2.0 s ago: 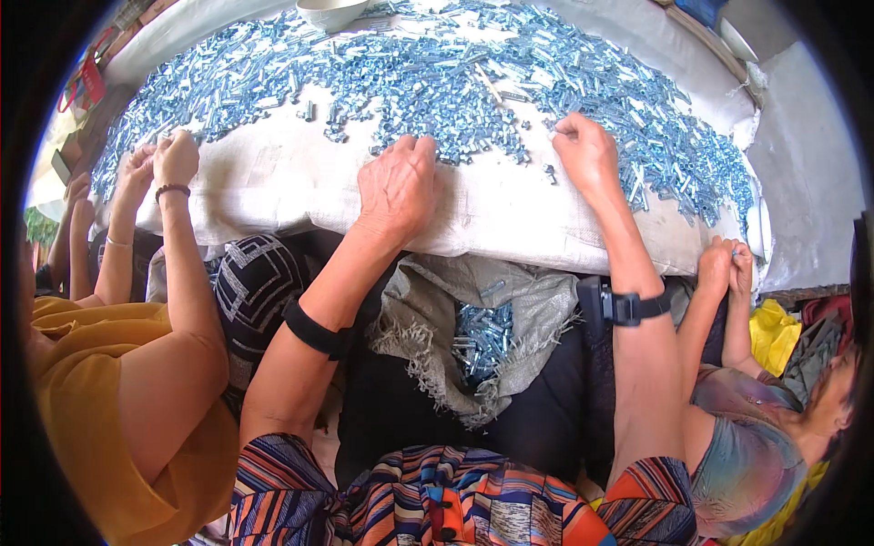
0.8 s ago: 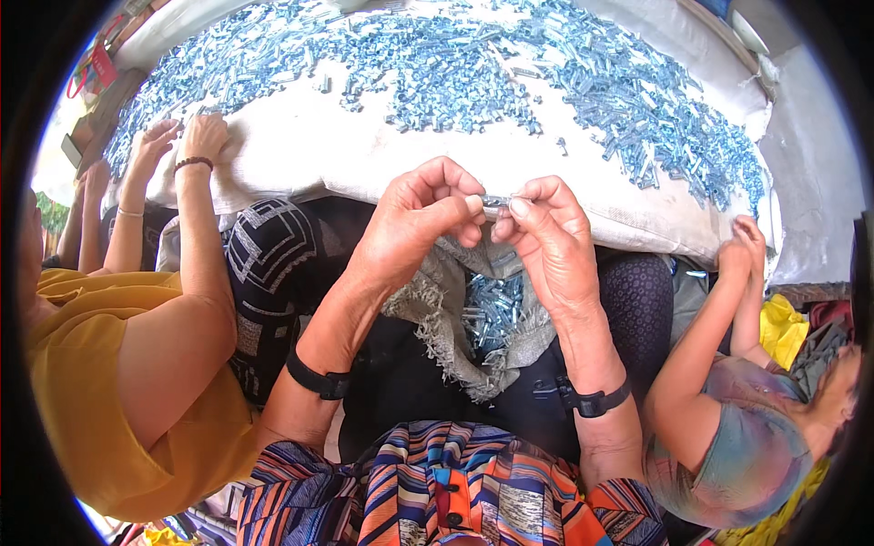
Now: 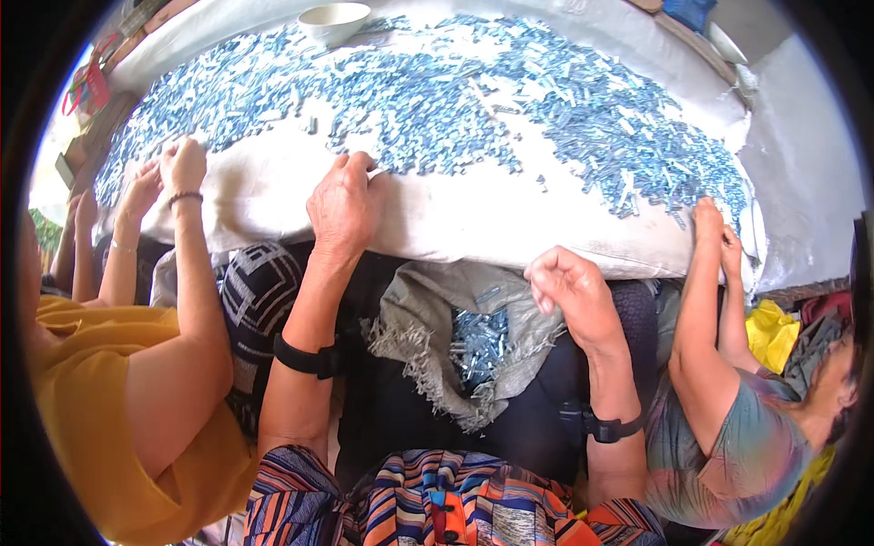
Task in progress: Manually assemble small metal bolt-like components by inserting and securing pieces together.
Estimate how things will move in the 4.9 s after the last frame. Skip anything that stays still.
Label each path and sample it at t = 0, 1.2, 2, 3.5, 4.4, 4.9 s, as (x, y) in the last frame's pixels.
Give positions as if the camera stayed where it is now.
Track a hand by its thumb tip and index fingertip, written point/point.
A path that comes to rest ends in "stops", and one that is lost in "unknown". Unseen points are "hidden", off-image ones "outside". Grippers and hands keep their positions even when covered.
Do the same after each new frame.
metal anchor sleeve: hidden hidden hidden hidden (512, 181) (502, 272)
left hand: (382, 177)/(371, 170) (402, 175)/(387, 171) (390, 171)/(381, 170) (389, 160)/(379, 161) (377, 169)/(375, 163) (476, 270)/(482, 263)
right hand: (532, 276)/(533, 280) (560, 81)/(571, 71) (550, 150)/(553, 123) (548, 169)/(566, 139) (508, 181)/(510, 174) (513, 281)/(507, 275)

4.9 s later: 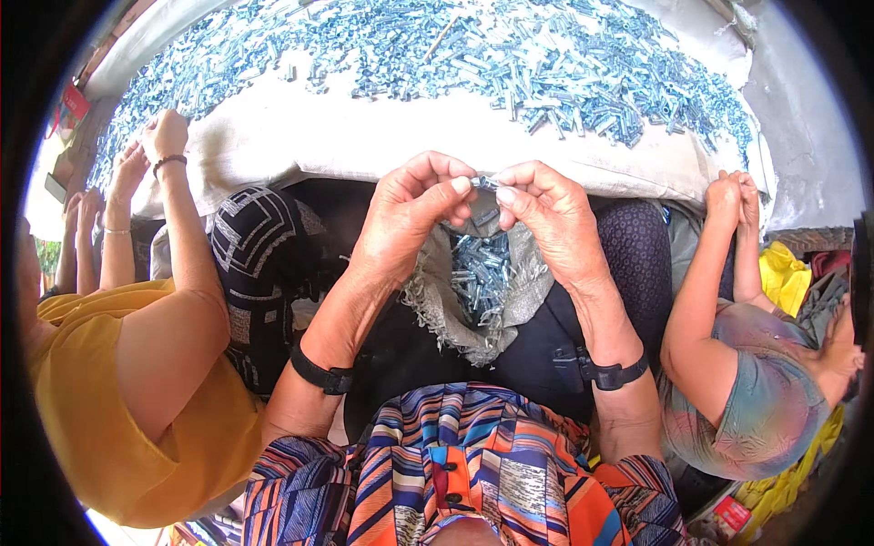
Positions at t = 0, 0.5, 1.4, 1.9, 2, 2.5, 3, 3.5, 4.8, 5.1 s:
small metal cone nut: (475, 182) (486, 191) (479, 232) hidden hidden hidden hidden hidden hidden hidden
metal anchor sleeve: (492, 184) (512, 193) (487, 229) (489, 240) hidden hidden hidden hidden hidden hidden
small metal cone nut: hidden hidden hidden hidden hidden hidden hidden (452, 137) (452, 166) (451, 160)
metal anchor sleeve: hidden hidden hidden hidden hidden hidden (500, 106) (473, 142) (468, 171) (469, 171)
left hand: (463, 182)/(470, 176) (475, 192)/(481, 187) (482, 244)/(475, 228) (456, 196)/(453, 190) (435, 147)/(431, 142) (439, 97)/(435, 93) (437, 91)/(432, 85) (444, 138)/(450, 133) (440, 163)/(447, 159) (439, 161)/(443, 158)
right hand: (504, 193)/(498, 188) (527, 183)/(524, 185) (506, 213)/(505, 222) (501, 234)/(502, 230) (509, 207)/(512, 206) (482, 84)/(486, 78) (504, 113)/(501, 104) (493, 144)/(487, 145) (482, 179)/(477, 174) (472, 185)/(468, 173)

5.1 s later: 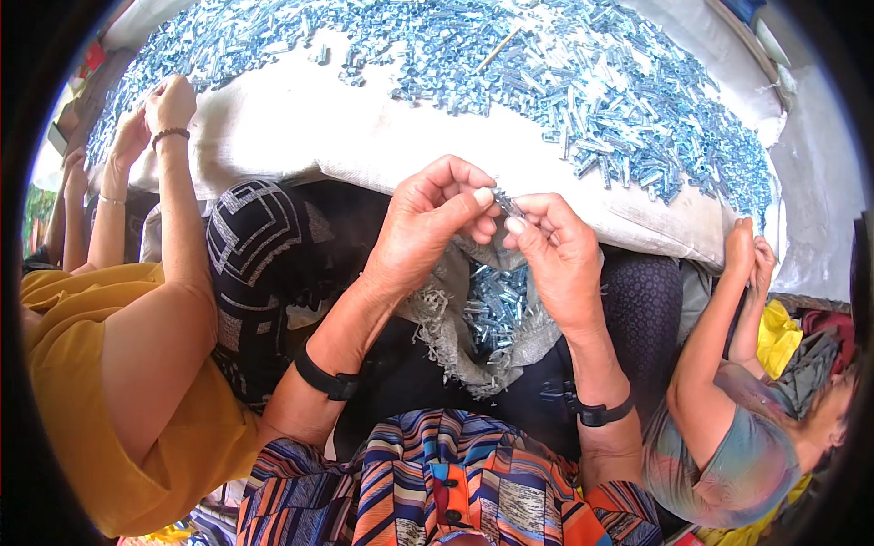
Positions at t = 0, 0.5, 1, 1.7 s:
small metal cone nut: (496, 194) (489, 203) (501, 269) hidden
metal anchor sleeve: (511, 207) (505, 213) (512, 272) hidden
left hand: (483, 193)/(487, 189) (482, 200)/(489, 197) (497, 267)/(494, 254) (473, 117)/(461, 109)
right hand: (513, 223)/(509, 209) (512, 225)/(519, 205) (517, 282)/(508, 275) (528, 92)/(531, 87)

